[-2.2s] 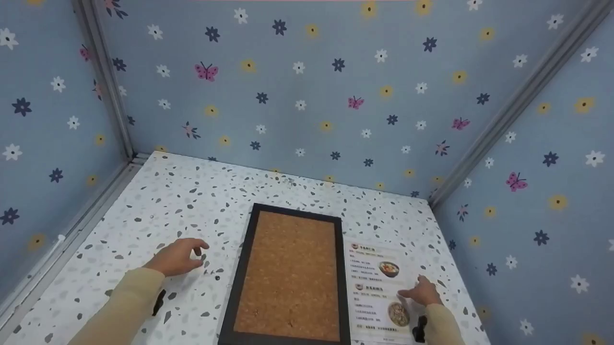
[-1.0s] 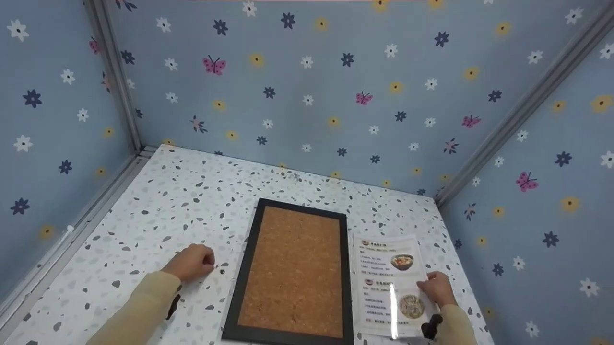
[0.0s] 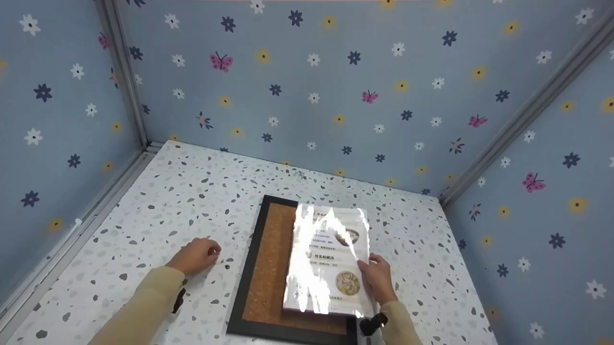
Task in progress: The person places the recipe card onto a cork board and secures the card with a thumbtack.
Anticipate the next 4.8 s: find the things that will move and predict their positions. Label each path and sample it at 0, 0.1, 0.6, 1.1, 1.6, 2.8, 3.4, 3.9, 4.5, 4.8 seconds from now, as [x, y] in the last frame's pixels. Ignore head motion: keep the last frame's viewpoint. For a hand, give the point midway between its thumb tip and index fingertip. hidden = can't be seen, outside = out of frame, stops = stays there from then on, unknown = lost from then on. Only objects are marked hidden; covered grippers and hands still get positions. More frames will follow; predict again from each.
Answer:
laminated recipe card: [329, 258] [320, 261] [304, 270] stops
left hand: [212, 251] [212, 251] [212, 252] [216, 252] [235, 251] [259, 288] [257, 290] [258, 288] [262, 279] [261, 281]
right hand: [356, 255] [347, 256] [331, 266] [328, 268] [313, 258] [301, 269] unknown

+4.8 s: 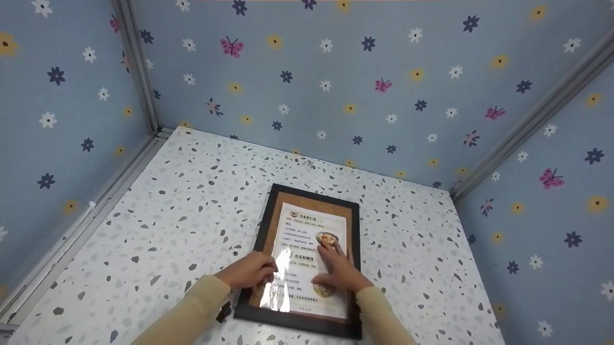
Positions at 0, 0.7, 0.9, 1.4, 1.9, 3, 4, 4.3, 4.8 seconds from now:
left hand: [268, 268] [265, 272] [265, 272] [270, 269] [268, 266] [268, 274] [265, 273] [262, 285] [262, 286]

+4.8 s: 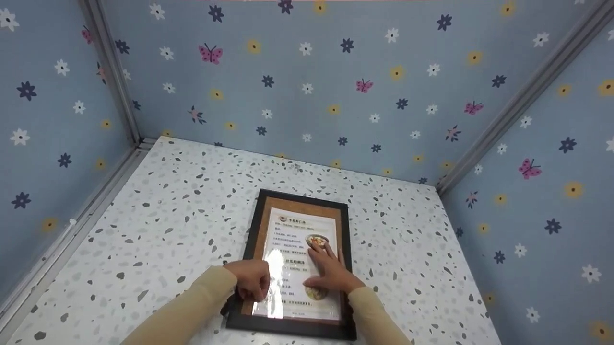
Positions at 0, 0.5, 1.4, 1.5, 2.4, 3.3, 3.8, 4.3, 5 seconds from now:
left hand: [253, 294] [254, 293] [254, 285] [253, 286] [246, 260] [212, 253] [212, 251] [213, 258] [207, 260]

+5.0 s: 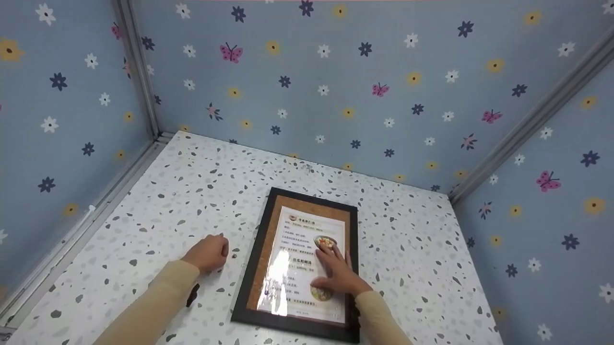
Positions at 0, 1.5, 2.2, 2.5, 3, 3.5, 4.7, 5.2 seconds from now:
small shiny thumbtack: hidden hidden hidden [254, 240] [269, 233] [279, 219] hidden hidden
left hand: [217, 254] [241, 241] [244, 237] [249, 236] [262, 228] [274, 216] stops

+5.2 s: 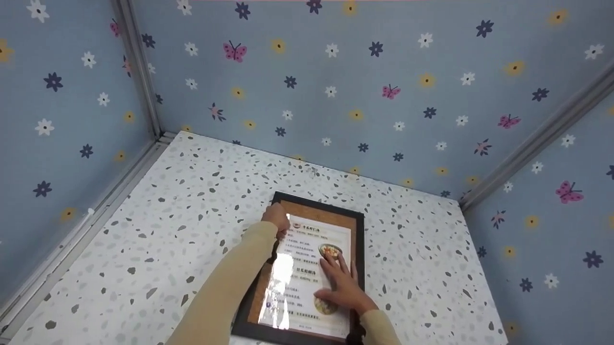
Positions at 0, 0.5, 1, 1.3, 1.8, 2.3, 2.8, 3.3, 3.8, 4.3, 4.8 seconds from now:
small shiny thumbtack: hidden hidden hidden hidden hidden hidden [238, 258] [286, 242] [324, 240] [339, 231] hidden
left hand: [277, 222] [278, 221] [278, 221] [266, 223] [229, 251] [228, 260] [232, 252] [278, 238] [316, 236] [331, 229] [334, 228]

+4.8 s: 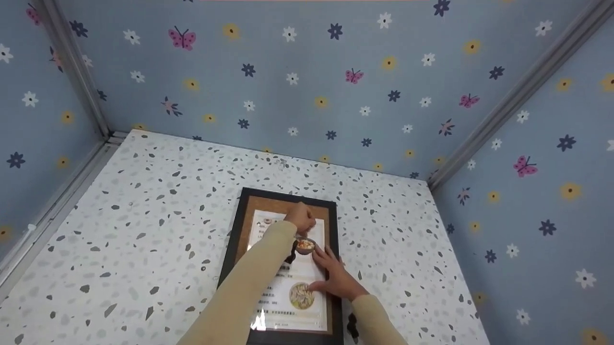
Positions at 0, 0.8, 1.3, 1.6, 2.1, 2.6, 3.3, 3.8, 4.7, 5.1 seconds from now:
small dark thumbtack: hidden hidden hidden hidden hidden hidden [202, 269] [206, 262] [243, 264] [263, 264]
left hand: [306, 220] [305, 217] [306, 215] [305, 213] [305, 217] [277, 216] [199, 257] [196, 262] [236, 262] [255, 260]

